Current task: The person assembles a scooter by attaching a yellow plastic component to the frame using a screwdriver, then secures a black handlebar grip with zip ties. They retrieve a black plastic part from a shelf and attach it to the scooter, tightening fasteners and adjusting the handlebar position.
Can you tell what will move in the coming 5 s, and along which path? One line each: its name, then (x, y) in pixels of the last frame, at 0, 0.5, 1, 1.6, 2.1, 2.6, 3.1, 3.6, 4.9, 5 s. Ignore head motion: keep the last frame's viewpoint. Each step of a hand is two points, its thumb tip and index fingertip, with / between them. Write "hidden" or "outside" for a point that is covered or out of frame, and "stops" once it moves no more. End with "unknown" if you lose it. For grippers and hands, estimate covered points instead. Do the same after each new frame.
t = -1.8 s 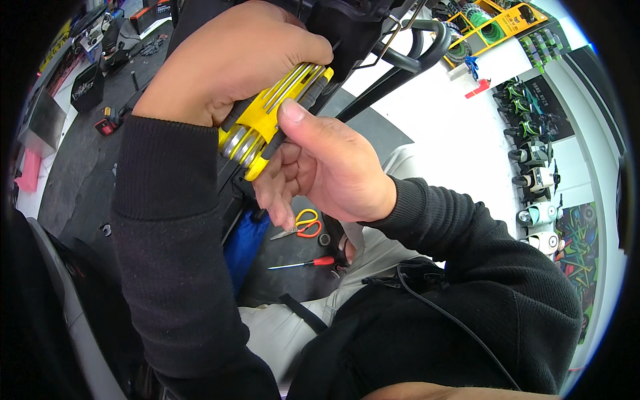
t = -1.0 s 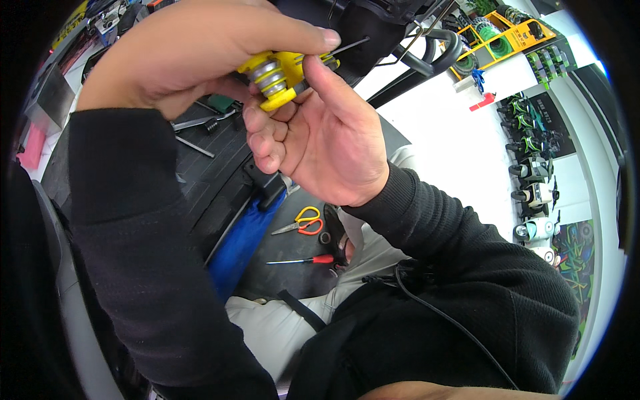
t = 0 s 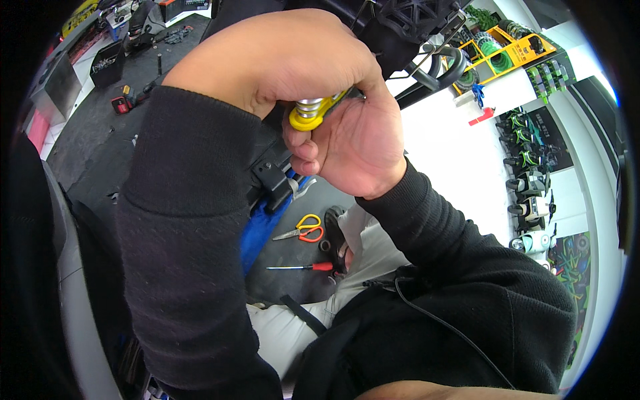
yellow and black folding hex key set: (318, 108) (313, 136) (331, 72) (292, 60) (296, 68) (304, 64) (291, 79) (283, 70) (272, 55) (274, 57)
left hand: (363, 82)/(356, 79) (378, 84)/(360, 68) (338, 91)/(333, 52) (303, 77)/(306, 40) (295, 81)/(314, 40) (314, 75)/(313, 31) (316, 71)/(282, 64) (280, 100)/(280, 41) (286, 75)/(254, 46) (288, 75)/(252, 45)
right hand: (366, 61)/(287, 96) (378, 70)/(298, 79) (398, 108)/(352, 140) (398, 103)/(376, 113) (382, 117)/(361, 128) (374, 104)/(322, 119) (329, 49)/(293, 82) (395, 91)/(366, 106) (380, 156)/(373, 153) (380, 155)/(371, 153)

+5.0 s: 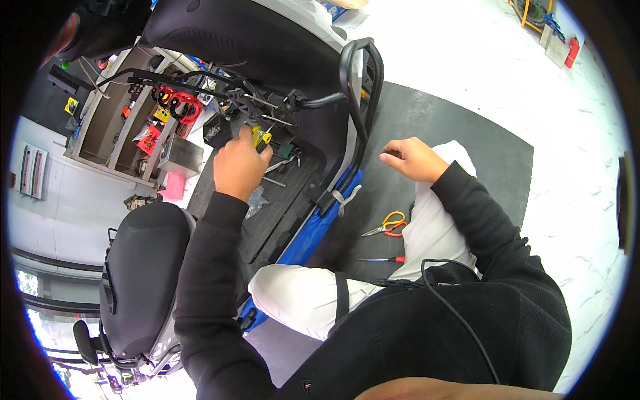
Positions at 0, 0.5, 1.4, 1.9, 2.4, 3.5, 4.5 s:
yellow and black folding hex key set: (259, 140) (250, 155) (255, 152) (260, 141) (258, 139) (246, 144) (246, 237)
left hand: (268, 147)/(247, 140) (254, 129)/(263, 135) (265, 147)/(258, 158) (270, 144)/(259, 143) (272, 143)/(260, 136) (263, 137)/(259, 137) (281, 241)/(280, 229)
right hand: (384, 157)/(386, 155) (392, 153)/(393, 152) (381, 169)/(383, 165) (379, 167)/(381, 164) (381, 166)/(384, 161) (399, 163)/(400, 160) (373, 166)/(378, 163)

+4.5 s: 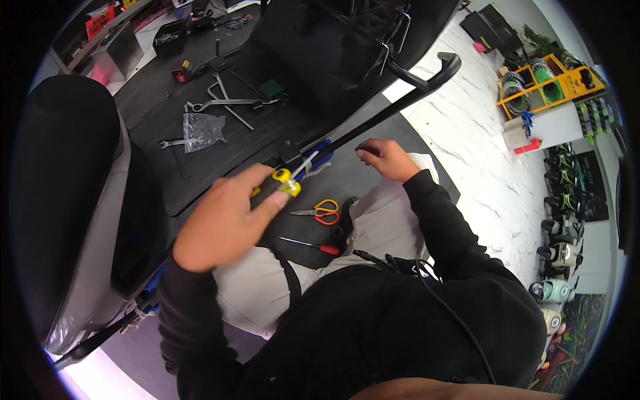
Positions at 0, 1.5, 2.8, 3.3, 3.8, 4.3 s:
yellow and black folding hex key set: (274, 188) hidden (189, 175) stops
black folding cup holder: (375, 35) (375, 35) (360, 41) (387, 37) (347, 51) (385, 25)
left hand: (274, 204)/(265, 185) (291, 61)/(270, 32) (356, 50)/(337, 4) (376, 54)/outside (335, 82)/(308, 51) (407, 52)/outside
right hand: (361, 152)/(362, 151) (361, 170)/(358, 165) (358, 172)/(358, 167) (356, 173)/(356, 167) (360, 177)/(361, 171) (357, 181)/(362, 177)

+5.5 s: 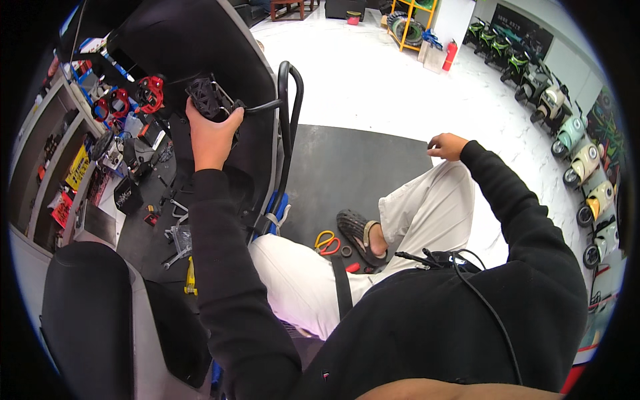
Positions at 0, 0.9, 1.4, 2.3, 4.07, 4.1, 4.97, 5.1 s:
yellow and black folding hex key set: (191, 277) (191, 277) (191, 277) (191, 277) (200, 286) (200, 284) (189, 172) (189, 163)
black folding cup holder: (210, 100) (210, 109) (208, 113) (204, 112) (214, 109) stops
left hand: (239, 108)/(194, 95) (237, 124)/(180, 110) (234, 133)/(179, 120) (238, 142)/(210, 134) (210, 282)/(195, 280) (211, 282)/(197, 282) (194, 178)/(186, 176) (189, 168)/(180, 165)
right hand: (430, 153)/(431, 151) (359, 167)/(358, 163) (312, 175)/(313, 172) (282, 206)/(285, 203) (310, 193)/(312, 190) (313, 194)/(317, 190) (218, 140)/(211, 160) (220, 133)/(211, 153)

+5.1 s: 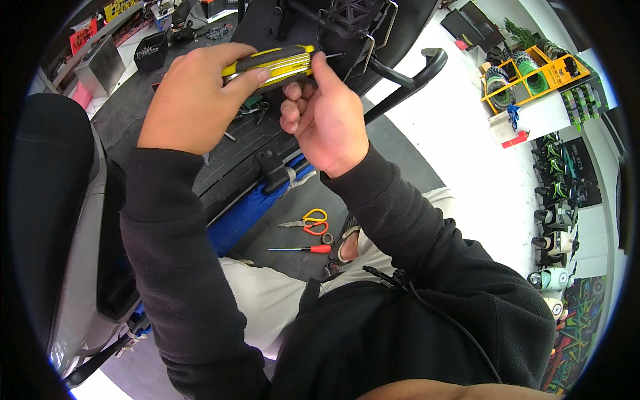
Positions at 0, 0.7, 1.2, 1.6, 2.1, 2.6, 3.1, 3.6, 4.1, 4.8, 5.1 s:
yellow and black folding hex key set: (272, 67) (288, 65) (304, 71) (293, 61) (286, 68) (296, 67) (299, 66) (296, 64) (371, 56) (346, 60) (334, 77)
black folding cup holder: (356, 27) (356, 27) (356, 27) (356, 27) (356, 27) (356, 27) (356, 27) (356, 27) (356, 27) (343, 16) (307, 18)
left hand: (261, 71)/(247, 56) (275, 70)/(267, 49) (272, 82)/(284, 51) (267, 75)/(262, 51) (287, 67)/(272, 68) (284, 70)/(277, 78) (295, 60)/(277, 55) (293, 65)/(274, 47) (248, 81)/(257, 43) (264, 72)/(232, 59) (242, 38)/(246, 64)
right hand: (324, 57)/(295, 70) (335, 56)/(304, 67) (340, 66)/(301, 60) (334, 57)/(301, 66) (342, 56)/(307, 73) (350, 55)/(309, 76) (348, 55)/(319, 74) (338, 51)/(311, 71) (325, 59)/(299, 91) outside outside

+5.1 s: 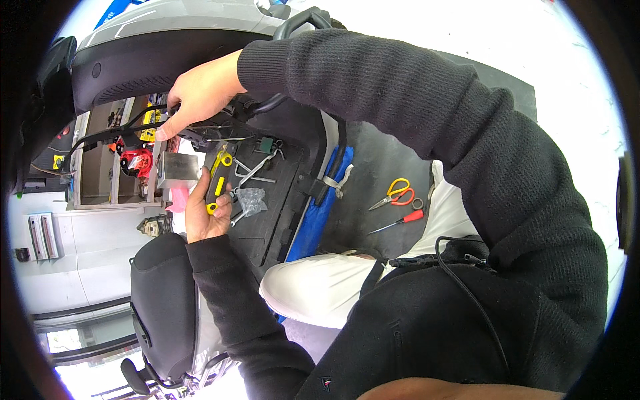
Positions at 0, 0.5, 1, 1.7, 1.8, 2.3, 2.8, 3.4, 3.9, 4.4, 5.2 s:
yellow and black folding hex key set: (219, 183) (214, 174) (220, 178) (219, 177) (219, 176) (223, 175) (225, 174) (226, 175) (229, 170) (231, 161) (227, 157)
left hand: (196, 169)/(215, 171) (196, 179)/(207, 181) (199, 180)/(218, 179) (222, 189)/(210, 174) (219, 185)/(209, 177) (216, 191)/(215, 172) (198, 182)/(212, 176) (194, 184)/(221, 177) (205, 170)/(234, 166) (240, 178)/(224, 153) (233, 163)/(221, 149)
right hand: (157, 147)/(182, 115) (182, 159)/(180, 111) (184, 146)/(181, 109) (181, 143)/(193, 104) (180, 144)/(192, 104) (180, 143)/(187, 103) (182, 146)/(188, 104) (185, 142)/(186, 96) (206, 124)/(195, 93) (206, 121)/(197, 85) (204, 134)/(192, 97)

